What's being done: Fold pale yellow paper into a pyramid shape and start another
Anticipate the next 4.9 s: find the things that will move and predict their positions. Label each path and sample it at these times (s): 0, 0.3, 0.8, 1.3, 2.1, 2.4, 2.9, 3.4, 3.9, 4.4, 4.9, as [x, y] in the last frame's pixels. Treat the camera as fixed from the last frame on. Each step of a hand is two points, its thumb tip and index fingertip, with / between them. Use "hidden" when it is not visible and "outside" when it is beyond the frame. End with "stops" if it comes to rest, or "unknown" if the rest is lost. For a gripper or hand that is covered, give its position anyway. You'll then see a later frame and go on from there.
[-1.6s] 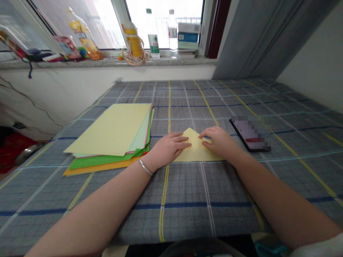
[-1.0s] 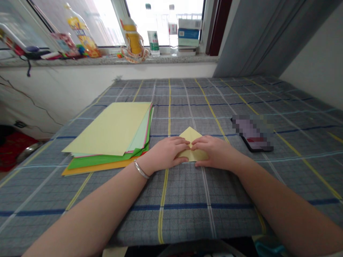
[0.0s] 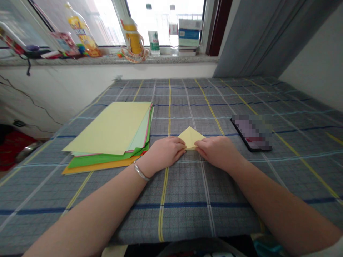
left hand: [186, 151]/[185, 151] [183, 144]/[180, 145] [182, 143]/[177, 142] [183, 143]/[179, 142] [174, 147]/[168, 143] [170, 145]/[164, 146] [169, 144]/[167, 143] [187, 147]/[188, 137] [193, 143]/[192, 133] [191, 143]/[192, 132] [196, 146]/[193, 132]
right hand: [198, 148]/[201, 151] [199, 142]/[204, 145] [197, 141]/[200, 141] [193, 142]/[192, 136] [190, 142]/[190, 139] [190, 142]/[191, 139] [191, 142]/[191, 139] [191, 141]/[192, 140] [193, 139]/[196, 139] [207, 142]/[205, 138] [212, 142]/[210, 137]

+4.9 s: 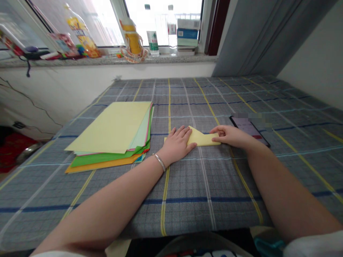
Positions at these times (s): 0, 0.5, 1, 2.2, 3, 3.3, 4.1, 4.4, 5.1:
right hand: [212, 140]/[210, 135] [217, 146]/[220, 142] [205, 138]/[208, 135] [194, 144]/[199, 135] [203, 145]/[203, 136] [208, 144]/[207, 137] [217, 145]/[217, 141] [222, 145]/[218, 143] [192, 143]/[194, 135]

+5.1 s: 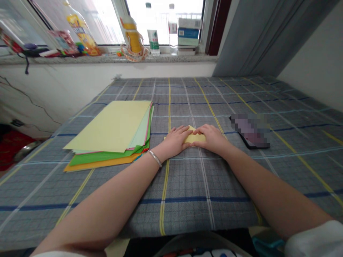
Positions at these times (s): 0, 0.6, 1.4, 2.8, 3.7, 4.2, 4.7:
left hand: [191, 144]/[192, 131] [178, 144]/[183, 132] [160, 144]/[168, 130] [185, 149]/[192, 147] [172, 148]/[176, 151] [163, 149]/[164, 154] unknown
right hand: [191, 143]/[194, 135] [193, 144]/[195, 135] [194, 144]/[195, 135] [207, 146]/[207, 150] [222, 147]/[221, 151] [222, 147]/[221, 151] [223, 146]/[224, 151]

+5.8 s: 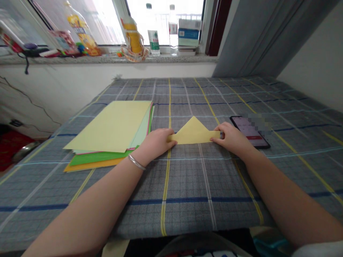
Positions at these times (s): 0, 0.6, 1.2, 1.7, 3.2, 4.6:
folded pale yellow paper: [194, 133] [203, 138] [203, 139] [199, 140] [201, 134] [202, 133]
left hand: [175, 141]/[172, 139] [176, 144]/[178, 143] [185, 149]/[183, 143] [183, 144]/[185, 142] [180, 148]/[181, 146] [180, 149]/[188, 134]
right hand: [212, 138]/[214, 135] [223, 130]/[220, 130] [219, 133]/[218, 128] [204, 143]/[203, 142] [188, 149]/[193, 151] [193, 147]/[193, 150]

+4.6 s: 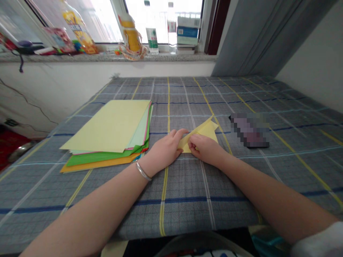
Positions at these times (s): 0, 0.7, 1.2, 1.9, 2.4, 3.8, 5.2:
folded pale yellow paper: [200, 133] [202, 132] [201, 132] [201, 133] [201, 134] [199, 140] [201, 140]
left hand: [179, 149]/[187, 133] [182, 152]/[188, 154] [177, 155]/[177, 157] [178, 155]/[177, 157] [178, 154]/[177, 158] [180, 152]/[181, 153] [192, 150]/[195, 144]
right hand: [192, 146]/[192, 149] [192, 149]/[189, 152] [192, 149]/[188, 151] [193, 152]/[187, 153] [195, 153]/[188, 154] [208, 134]/[203, 132] [206, 133]/[205, 127]

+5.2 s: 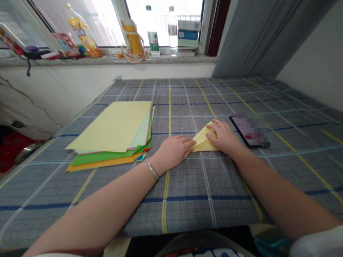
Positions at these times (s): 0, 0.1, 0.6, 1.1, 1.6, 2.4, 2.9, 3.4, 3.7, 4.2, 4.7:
folded pale yellow paper: [202, 140] [202, 140] [201, 141] [201, 143] [200, 143] [199, 144] [204, 136] [194, 133] [188, 137] [185, 138] [180, 138]
left hand: [193, 149]/[196, 144] [192, 148]/[195, 143] [187, 149]/[194, 144] [186, 152]/[195, 149] [191, 151]/[185, 148] [191, 153]/[186, 144] [187, 139]/[185, 141] [196, 155]/[199, 156] [199, 166]/[204, 165] [193, 159]/[202, 151] [192, 155]/[197, 142]
right hand: [207, 133]/[206, 127] [207, 132]/[206, 126] [204, 133]/[203, 131] [202, 139]/[200, 135] [200, 140]/[198, 133] [198, 142]/[196, 138] [204, 131]/[205, 134] [203, 136]/[200, 136] [200, 138]/[195, 134] [199, 141]/[190, 136] [198, 160]/[200, 153]

